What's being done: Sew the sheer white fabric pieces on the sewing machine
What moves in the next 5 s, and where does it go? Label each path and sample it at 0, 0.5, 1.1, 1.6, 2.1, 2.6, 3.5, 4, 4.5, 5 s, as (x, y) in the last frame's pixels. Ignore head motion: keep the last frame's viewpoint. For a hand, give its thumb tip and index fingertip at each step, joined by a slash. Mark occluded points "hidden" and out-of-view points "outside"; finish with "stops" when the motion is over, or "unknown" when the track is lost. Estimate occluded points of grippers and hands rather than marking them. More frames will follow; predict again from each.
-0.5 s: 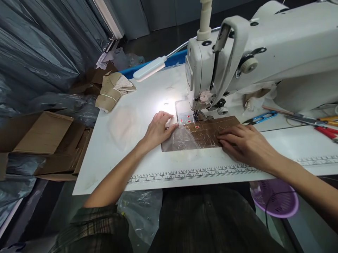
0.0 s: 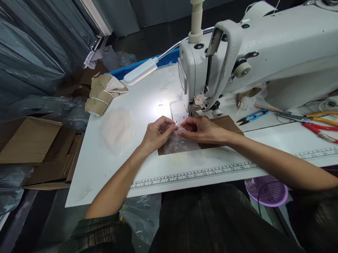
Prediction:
sheer white fabric piece: (177, 140) (181, 140) (181, 139) (180, 141) (181, 140) (179, 140) (178, 140) (181, 142) (193, 175) (180, 140)
left hand: (177, 128)/(173, 128) (180, 130)/(179, 124) (185, 136)/(182, 125) (186, 135)/(181, 124) (185, 134)/(182, 124) (185, 134)/(182, 130) (182, 129)/(176, 121) (169, 137)/(167, 127) (195, 170)/(203, 145) (166, 135)/(169, 125)
right hand: (179, 137)/(180, 133) (185, 129)/(187, 131) (187, 142)/(189, 140) (188, 136)/(186, 134) (188, 134)/(191, 134) (186, 139)/(188, 134) (188, 141)/(191, 137) (241, 152)/(247, 155) (198, 137)/(181, 134) (200, 149)/(192, 142)

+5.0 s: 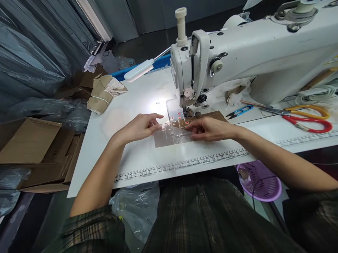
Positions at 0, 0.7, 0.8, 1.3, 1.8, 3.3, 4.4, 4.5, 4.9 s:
sheer white fabric piece: (174, 132) (182, 133) (181, 135) (178, 130) (181, 130) (182, 126) (180, 124) stops
left hand: (161, 127)/(165, 120) (182, 131)/(182, 132) (182, 129)/(182, 130) (178, 118)/(177, 120) (179, 128)/(180, 124) (178, 133)/(183, 133) (179, 132)/(181, 134) (179, 133)/(179, 131) (177, 126)/(175, 122)
right hand: (192, 139)/(185, 134) (192, 123)/(188, 122) (188, 129)/(186, 127) (187, 128)/(189, 131) (187, 124)/(183, 121) (193, 125)/(183, 122) (192, 130)/(182, 129) stops

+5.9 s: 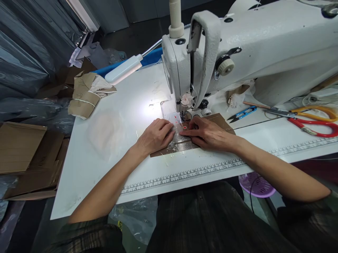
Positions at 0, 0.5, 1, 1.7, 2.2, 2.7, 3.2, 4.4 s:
left hand: (173, 133)/(174, 128) (176, 135)/(177, 123) (180, 131)/(179, 125) (180, 130)/(183, 121) stops

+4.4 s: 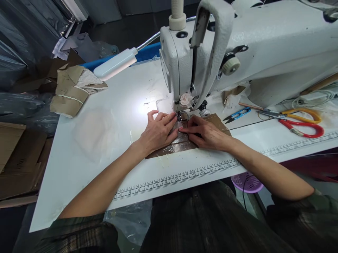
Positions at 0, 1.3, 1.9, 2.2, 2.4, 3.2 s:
sheer white fabric piece: (178, 129) (177, 126) (175, 123) (175, 122) (174, 120) (173, 114)
left hand: (176, 130)/(179, 122) (176, 143)/(180, 139) (177, 141)/(179, 133) (177, 141)/(179, 131) (179, 141)/(178, 128) (180, 136)/(174, 120)
right hand: (189, 135)/(178, 134) (189, 134)/(178, 133) (187, 132)/(177, 128) (186, 130)/(178, 126) (186, 131)/(179, 126) (193, 113)/(193, 122)

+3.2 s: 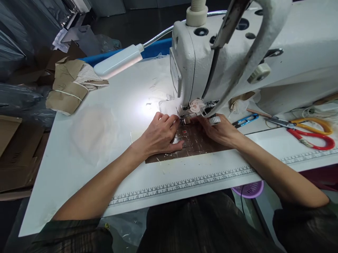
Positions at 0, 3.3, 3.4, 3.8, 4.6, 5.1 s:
sheer white fabric piece: (177, 117) (170, 112) stops
sheer white fabric piece: hidden (173, 152) (171, 152) (168, 156) (180, 139) (177, 141)
left hand: (184, 141)/(178, 123) (167, 134)/(164, 133) (164, 134)/(159, 134) (171, 146)/(166, 138) (183, 148)/(184, 134) (178, 143)/(181, 134)

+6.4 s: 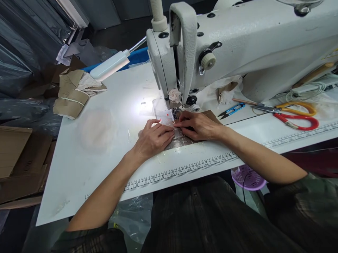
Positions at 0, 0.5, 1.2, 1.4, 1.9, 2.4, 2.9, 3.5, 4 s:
left hand: (172, 136)/(174, 138) (171, 136)/(173, 136) (172, 136)/(173, 133) (169, 129)/(171, 126) (171, 133)/(173, 125) (172, 127)/(173, 117) (172, 127)/(175, 119) stops
right hand: (182, 130)/(173, 128) (183, 131)/(173, 129) (183, 137)/(175, 137) (183, 137)/(175, 136) (184, 137)/(176, 136) (183, 132)/(176, 130) stops

